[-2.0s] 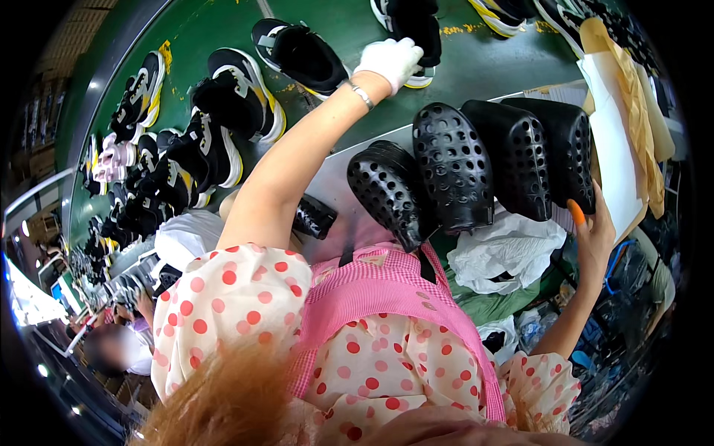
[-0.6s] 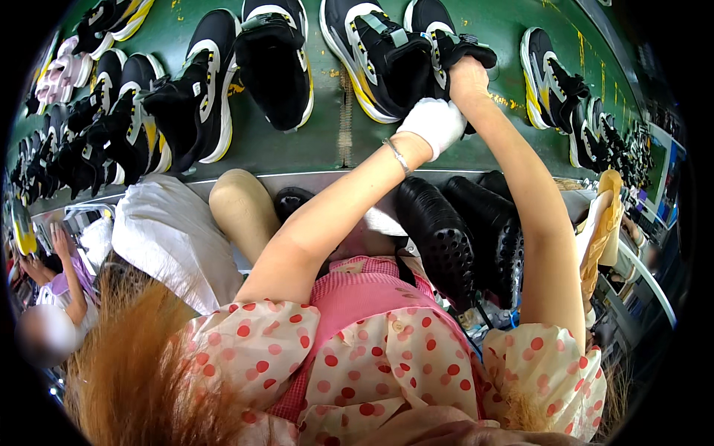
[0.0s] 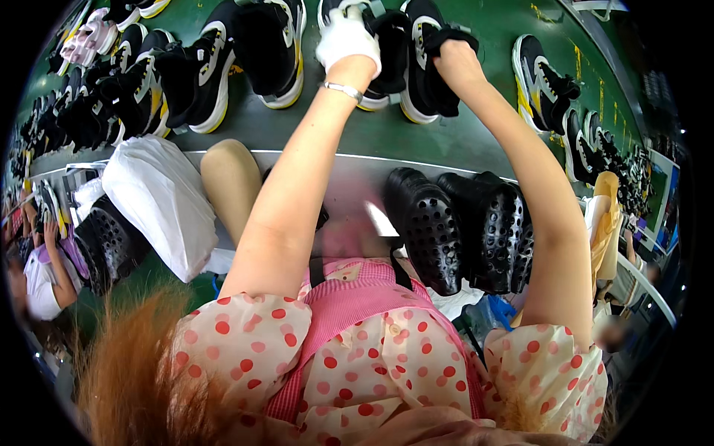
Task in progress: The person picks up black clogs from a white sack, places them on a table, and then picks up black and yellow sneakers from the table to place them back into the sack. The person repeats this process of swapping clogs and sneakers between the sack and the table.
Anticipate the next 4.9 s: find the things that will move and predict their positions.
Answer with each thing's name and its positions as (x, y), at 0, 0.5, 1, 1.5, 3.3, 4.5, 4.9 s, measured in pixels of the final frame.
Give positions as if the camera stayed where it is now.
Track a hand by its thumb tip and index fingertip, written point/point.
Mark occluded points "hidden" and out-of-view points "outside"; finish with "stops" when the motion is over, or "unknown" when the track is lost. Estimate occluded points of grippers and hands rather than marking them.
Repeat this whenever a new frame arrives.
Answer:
black and yellow sneaker: (427, 61) (415, 69) hidden hidden hidden hidden hidden
black and yellow sneaker: (368, 58) (335, 53) hidden hidden hidden hidden hidden
large white woven sack: hidden (239, 262) (239, 262) (255, 239) (212, 286) (228, 279) (247, 265)
left hand: (374, 34)/(353, 14) (349, 63)/(322, 40) (307, 293)/(303, 287) (293, 273)/(291, 267) (195, 293)/(177, 287) (220, 276)/(218, 273) (214, 249)/(210, 247)
right hand: (435, 59)/(442, 56) (429, 51)/(441, 56) (269, 321)/(255, 311) (305, 207)/(296, 191) (216, 244)/(221, 232) (237, 264)/(233, 260) (233, 213)/(234, 205)

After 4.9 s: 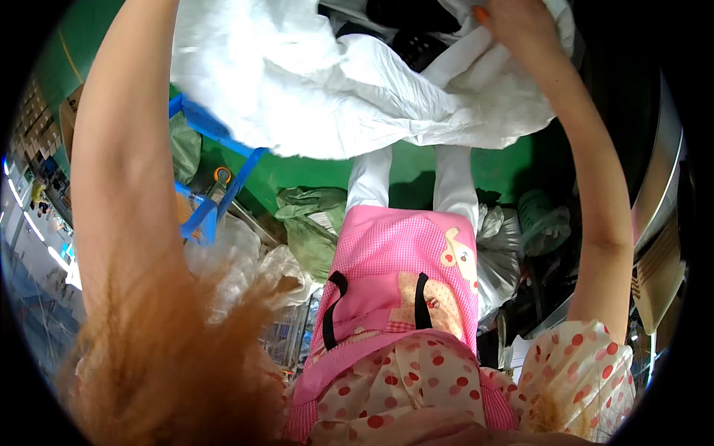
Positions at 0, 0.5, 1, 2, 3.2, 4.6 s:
large white woven sack: (368, 78) outside stops
thick stack of black perforated clog forms: hidden hidden (383, 10) (493, 108) (622, 385) (649, 326)
thin stack of black perforated clog forms: hidden hidden hidden (607, 190) (577, 401) (612, 334)
left hand: outside outside outside (455, 276)/(359, 11) unknown
right hand: (475, 10)/(487, 7) outside/(441, 3) outside (628, 203)/(540, 118) (576, 403)/(589, 385) (616, 342)/(625, 314)

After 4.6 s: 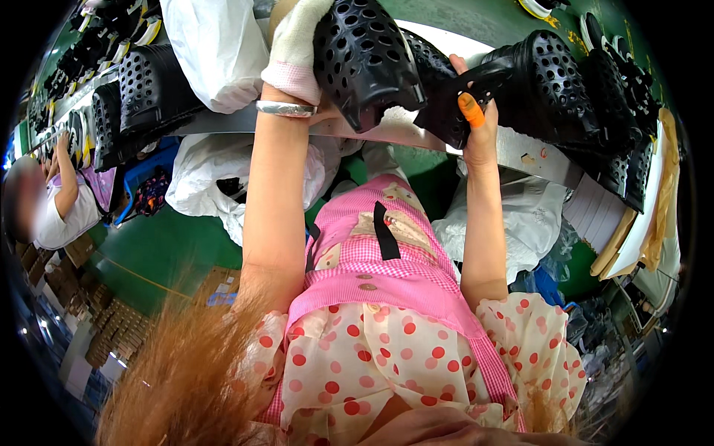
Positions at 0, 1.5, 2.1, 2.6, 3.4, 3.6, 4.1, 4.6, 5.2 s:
large white woven sack: (240, 178) (240, 178) (240, 178) (240, 178) (242, 194) (258, 199) (252, 219) stops
thin stack of black perforated clog forms: (469, 98) (434, 90) (435, 83) (434, 63) hidden hidden hidden hidden hidden
stack of black perforated clog forms: hidden hidden hidden hidden hidden hidden (256, 206) (256, 207) (235, 224)
stack of black perforated clog forms: (277, 177) (277, 177) (277, 177) (277, 177) (277, 177) (277, 177) (277, 177) (280, 190) (244, 204)
left hand: outside/(345, 5) (240, 43)/(216, 4) (225, 103)/(233, 32) (345, 101)/(320, 34) (271, 207)/(268, 201) (272, 197)/(270, 196) (264, 213)/(253, 220) (253, 203)/(242, 208) (225, 234)/(226, 217)
right hand: (466, 95)/(457, 66) (409, 97)/(438, 76) (411, 90)/(439, 71) (420, 60)/(430, 67) (385, 156)/(378, 150) (284, 195)/(276, 190) (254, 179)/(254, 174) (271, 182)/(275, 173) (232, 179)/(237, 186)

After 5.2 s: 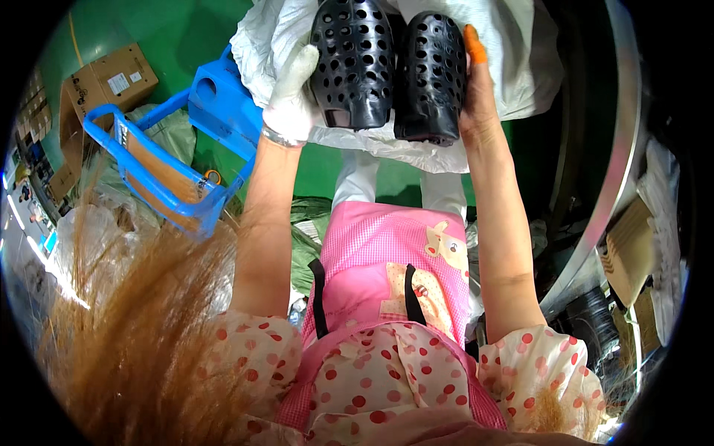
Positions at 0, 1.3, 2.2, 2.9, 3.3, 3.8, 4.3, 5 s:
large white woven sack: (396, 84) (396, 84) (401, 78) (390, 107) stops
stack of black perforated clog forms: (353, 61) (630, 278) hidden hidden hidden hidden hidden hidden
stack of black perforated clog forms: (432, 78) (627, 302) hidden hidden hidden hidden hidden hidden
black perforated clog forms: hidden hidden hidden (397, 83) (397, 83) (401, 90) (382, 77) (359, 63)
left hand: (314, 47)/(341, 23) (641, 266)/(638, 243) (391, 114)/(390, 103) (389, 48)/(380, 38) (431, 49)/(423, 44) (391, 87)/(379, 80) (371, 75)/(375, 75) (361, 24)/(360, 22)
right hand: (469, 35)/(435, 37) (623, 304)/(632, 289) (478, 212)/(475, 197) (448, 51)/(449, 36) (461, 44)/(456, 24) (453, 71)/(442, 57) (431, 90)/(425, 70) (446, 58)/(449, 43)

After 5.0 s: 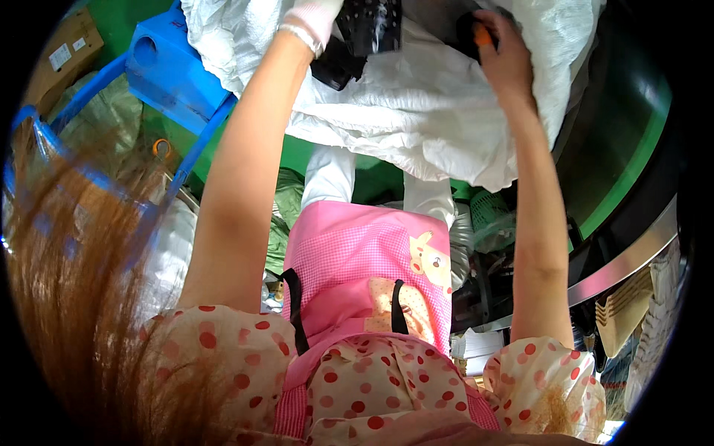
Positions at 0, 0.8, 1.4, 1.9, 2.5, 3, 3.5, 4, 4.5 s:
large white woven sack: (402, 89) (406, 90) (413, 90) outside (415, 20) (420, 41) stops
black perforated clog forms: (371, 25) outside stops
small stack of black perforated clog forms: hidden hidden hidden hidden hidden hidden outside (393, 41) (563, 344)
left hand: outside (475, 115)/(465, 107) (459, 53)/(448, 57) unknown
right hand: (475, 35)/(480, 17) (464, 61)/(499, 53) (467, 57)/(469, 46) unknown

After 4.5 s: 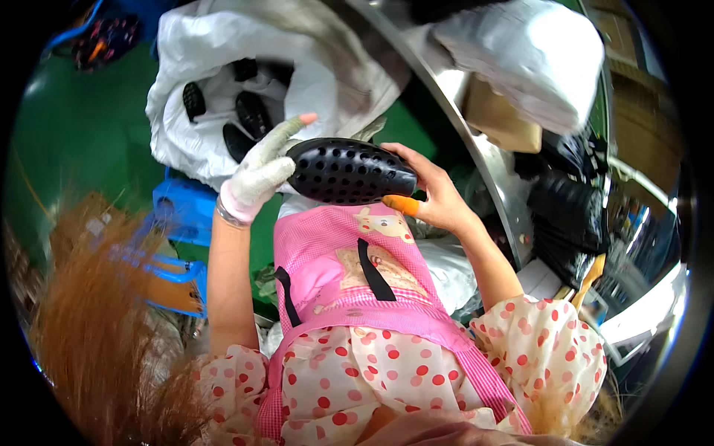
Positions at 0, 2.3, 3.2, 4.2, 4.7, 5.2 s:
large white woven sack: (251, 95) (243, 116) (262, 111) (264, 130) (264, 140) (264, 140)
small stack of black perforated clog forms: hidden hidden hidden (310, 100) (300, 98) (291, 96)
left hand: (295, 172)/(315, 124) (145, 36)/(135, 32) (139, 71)/(138, 65) unknown
right hand: (387, 205)/(386, 149) (249, 48)/(255, 39) (245, 1)/outside (298, 78)/(284, 43) (303, 37)/(293, 15) (276, 41)/(262, 26)

